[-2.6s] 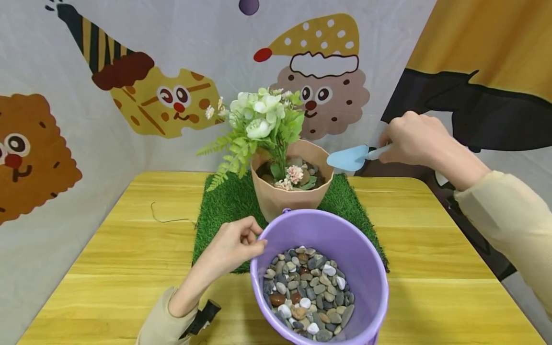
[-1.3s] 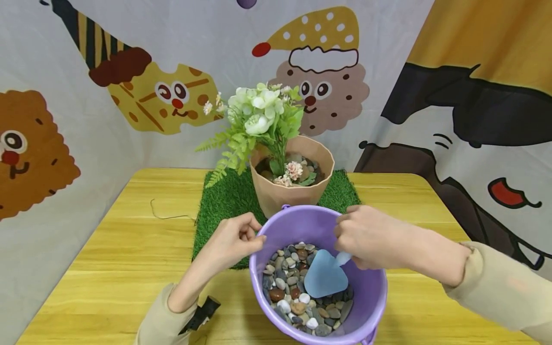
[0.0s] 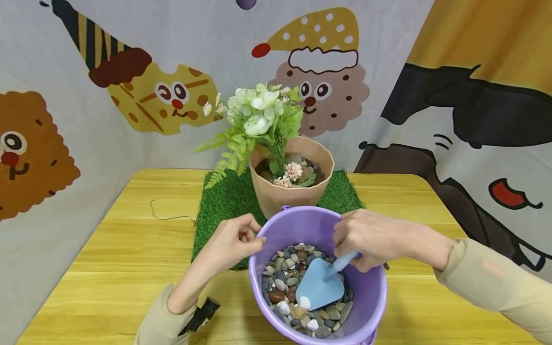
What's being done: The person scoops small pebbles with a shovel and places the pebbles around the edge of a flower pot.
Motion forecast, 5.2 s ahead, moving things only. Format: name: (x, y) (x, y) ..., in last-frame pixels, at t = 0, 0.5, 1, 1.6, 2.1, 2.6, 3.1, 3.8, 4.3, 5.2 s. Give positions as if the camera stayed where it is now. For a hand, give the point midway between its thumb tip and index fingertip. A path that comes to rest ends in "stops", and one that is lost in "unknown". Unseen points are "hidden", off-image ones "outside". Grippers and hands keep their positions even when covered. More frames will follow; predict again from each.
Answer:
light blue toy shovel: (328, 276) (322, 275) (324, 274) (324, 281) (326, 285) (321, 289) (317, 285) (310, 271) (326, 247) (360, 183)
small scoopful of white, gray and tan pebbles: (303, 306) (300, 306) (303, 307) (301, 310) (298, 307) (293, 308) (289, 303) (279, 285) (293, 255) (327, 178)
right hand: (352, 259) (348, 258) (345, 259) (347, 266) (347, 270) (338, 278) (336, 272) (335, 259) (352, 238) (388, 182)

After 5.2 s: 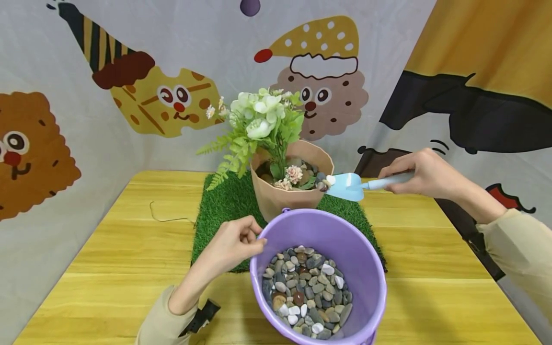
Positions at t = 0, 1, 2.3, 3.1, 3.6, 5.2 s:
light blue toy shovel: (360, 187) (363, 175) (359, 176) (323, 259) (311, 276) (314, 277)
small scoopful of white, gray and tan pebbles: (327, 181) (332, 176) (313, 184) stops
left hand: (265, 243) (265, 244) (264, 244) (264, 243) (264, 244) (256, 157)
right hand: (386, 186) (387, 170) (383, 171) (351, 255) (337, 275) (332, 169)

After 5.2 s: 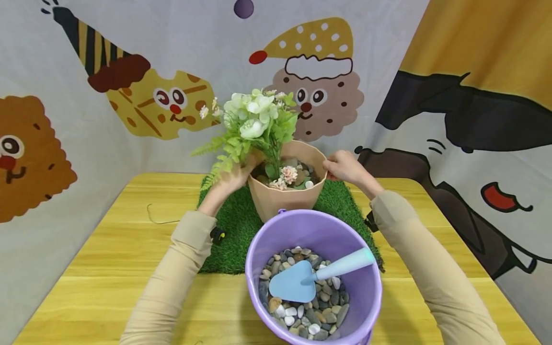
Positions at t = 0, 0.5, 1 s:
peach flower pot with artificial flowers: (287, 181) (269, 179) hidden
small scoopful of white, gray and tan pebbles: (309, 184) (292, 179) hidden
left hand: (252, 158) (230, 160) unknown
right hand: (328, 169) (311, 163) unknown

